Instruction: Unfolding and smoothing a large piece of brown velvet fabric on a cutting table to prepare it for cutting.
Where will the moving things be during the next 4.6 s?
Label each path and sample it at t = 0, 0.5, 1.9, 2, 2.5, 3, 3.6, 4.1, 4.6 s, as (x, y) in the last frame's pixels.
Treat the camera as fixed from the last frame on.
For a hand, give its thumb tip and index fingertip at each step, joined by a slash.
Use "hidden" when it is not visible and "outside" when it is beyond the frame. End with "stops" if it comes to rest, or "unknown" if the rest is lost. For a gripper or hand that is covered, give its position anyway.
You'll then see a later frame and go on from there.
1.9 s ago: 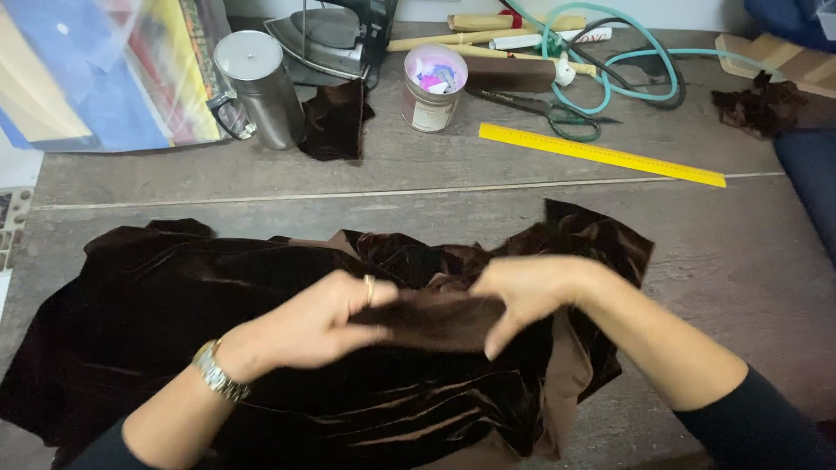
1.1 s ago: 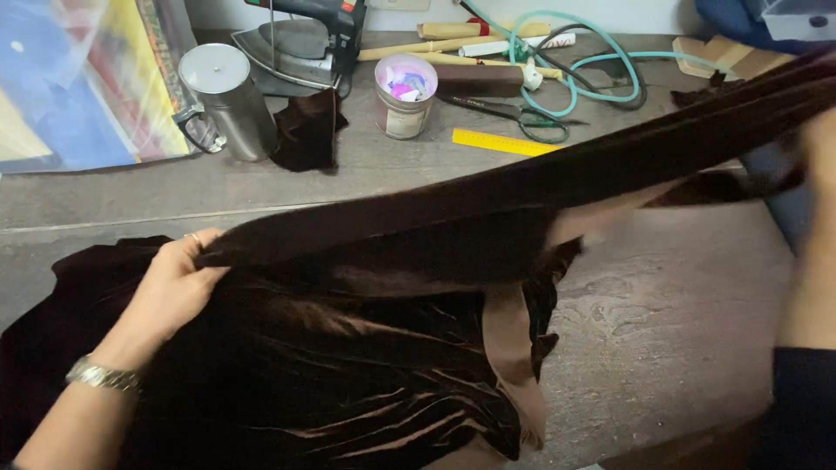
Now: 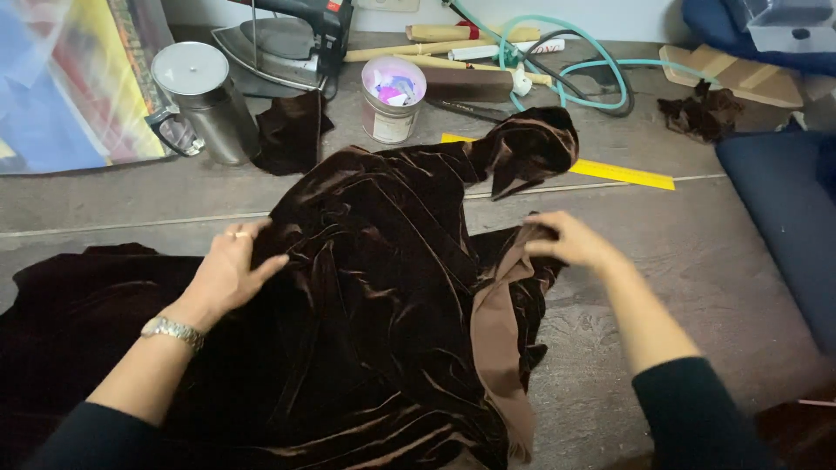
large brown velvet fabric: (340, 320) (350, 322) (320, 284) (317, 276) (307, 293) (315, 275) (314, 272) (320, 275) (324, 273)
left hand: (285, 258)/(266, 224) (184, 307)/(164, 268) (21, 196)/(38, 179) (35, 187)/(12, 155) (163, 339)/(145, 290) (163, 309)/(137, 273) (170, 395)/(168, 374) (170, 392)/(161, 371) (180, 410)/(174, 383)
right hand: (529, 242)/(529, 220) (599, 296)/(598, 290) (558, 115)/(557, 91) (540, 128)/(549, 97) (547, 321)/(538, 297) (672, 322)/(652, 319) (511, 268)/(520, 267) (536, 252)/(538, 257) (540, 244)/(540, 243)

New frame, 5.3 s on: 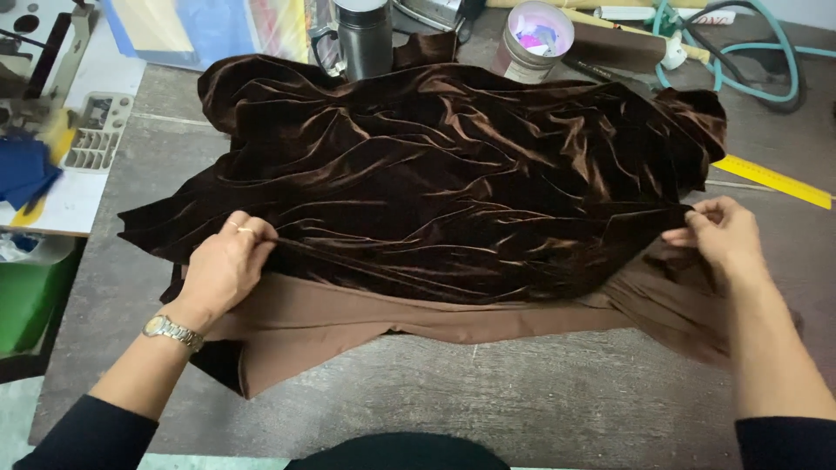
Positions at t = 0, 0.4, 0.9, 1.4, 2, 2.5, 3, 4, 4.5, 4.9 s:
large brown velvet fabric: (438, 209) (430, 211) (437, 211) (434, 209) (440, 211) (438, 211) (429, 212) (455, 216) (455, 149) (465, 53)
left hand: (271, 245)/(272, 241) (307, 308)/(298, 286) (298, 270)/(291, 263) (310, 288)/(308, 261) (310, 276)/(307, 263) (323, 270)/(310, 270) (358, 283)/(352, 263) (176, 348)/(203, 273) (239, 165)/(240, 140) (122, 46)/(133, 5)
right hand: (689, 216)/(691, 213) (606, 271)/(596, 261) (599, 260)/(595, 253) (585, 262)/(585, 245) (594, 257)/(591, 253) (615, 238)/(608, 234) (598, 239)/(595, 248) (782, 292)/(799, 242) (670, 211)/(674, 180) unknown

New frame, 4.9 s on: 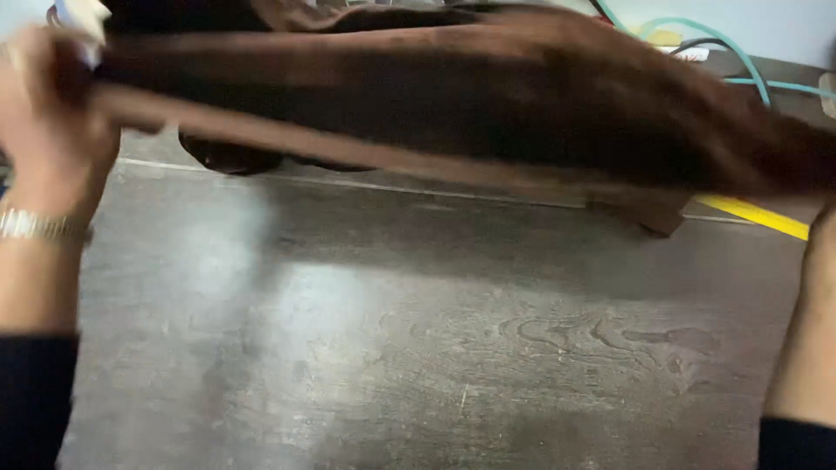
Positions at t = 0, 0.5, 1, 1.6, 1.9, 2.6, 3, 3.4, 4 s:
large brown velvet fabric: (444, 98) (443, 228) (442, 256) (438, 247) stops
left hand: (85, 102)/(96, 62) (151, 350)/(184, 326) (168, 376)/(163, 356) (359, 330)/(366, 288) (358, 328)/(363, 287) (304, 328)/(304, 288) (313, 306)/(309, 276) stops

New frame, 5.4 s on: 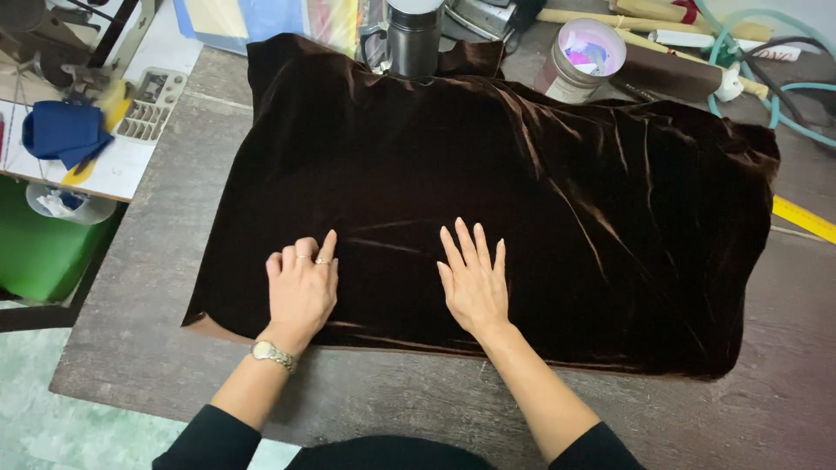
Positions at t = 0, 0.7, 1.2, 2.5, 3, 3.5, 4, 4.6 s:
large brown velvet fabric: (483, 219) (485, 219) (488, 218) (483, 222) (477, 221) (467, 219) (448, 207) (445, 220)
left hand: (335, 264)/(331, 232) (330, 250)/(320, 215) (327, 250)/(317, 215) (422, 280)/(421, 243) (318, 278)/(308, 234) (346, 279)/(350, 250) (515, 239)/(566, 196) (556, 133)/(550, 155)

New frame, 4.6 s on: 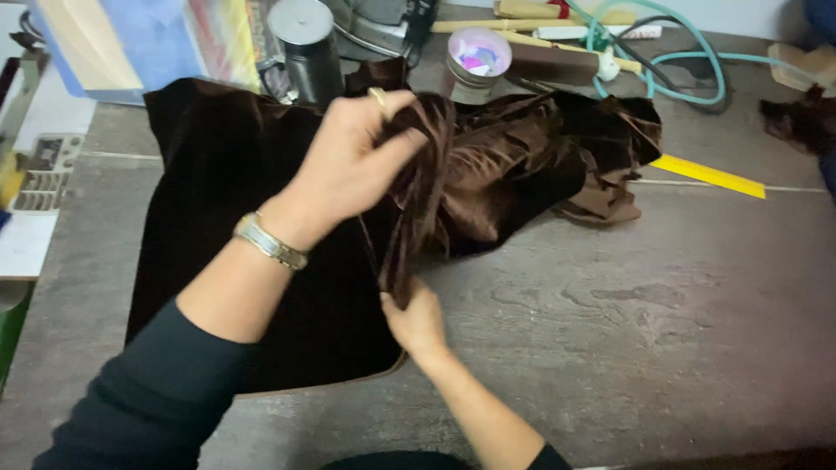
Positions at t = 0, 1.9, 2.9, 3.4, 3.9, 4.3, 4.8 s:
large brown velvet fabric: (366, 228) (442, 86) (362, 269) (377, 217) (376, 223) (381, 246) (385, 229)
left hand: (427, 131)/(426, 151) (92, 9)/outside (308, 265)/(295, 229) (248, 166)/(223, 125) (309, 331)/(289, 336) (206, 341)/(203, 336) (269, 176)/(253, 153)
right hand: (387, 293)/(397, 284) outside (533, 204)/(538, 197) (671, 118)/(654, 114) (633, 245)/(626, 240) (698, 285)/(712, 294) (560, 137)/(570, 131)

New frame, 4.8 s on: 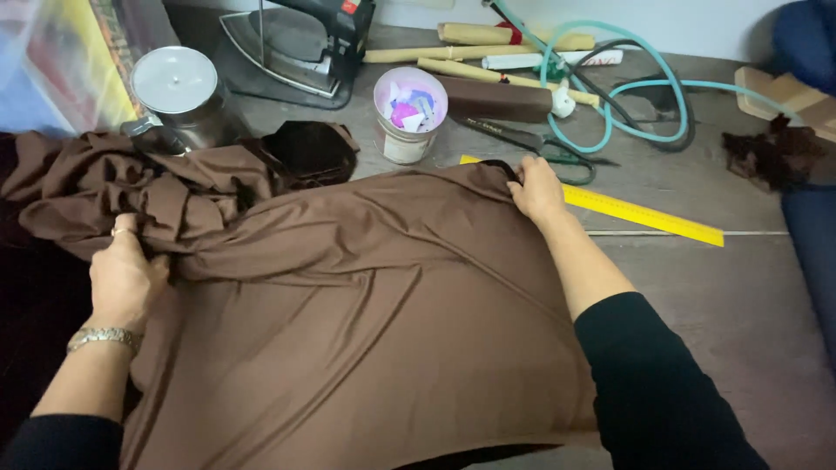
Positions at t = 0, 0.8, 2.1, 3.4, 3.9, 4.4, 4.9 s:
large brown velvet fabric: (307, 307) (326, 306) (352, 329) (358, 346) (363, 359) (354, 373) (348, 339)
left hand: (158, 260)/(136, 232) (221, 333)/(212, 280) (198, 421)/(186, 418) (110, 454)/(100, 415) outside outside (213, 325)/(215, 291)
right hand: (510, 183)/(521, 177) (617, 285)/(626, 282) (657, 359)/(659, 365) (662, 452)/(668, 429) outside outside (632, 277)/(639, 268)

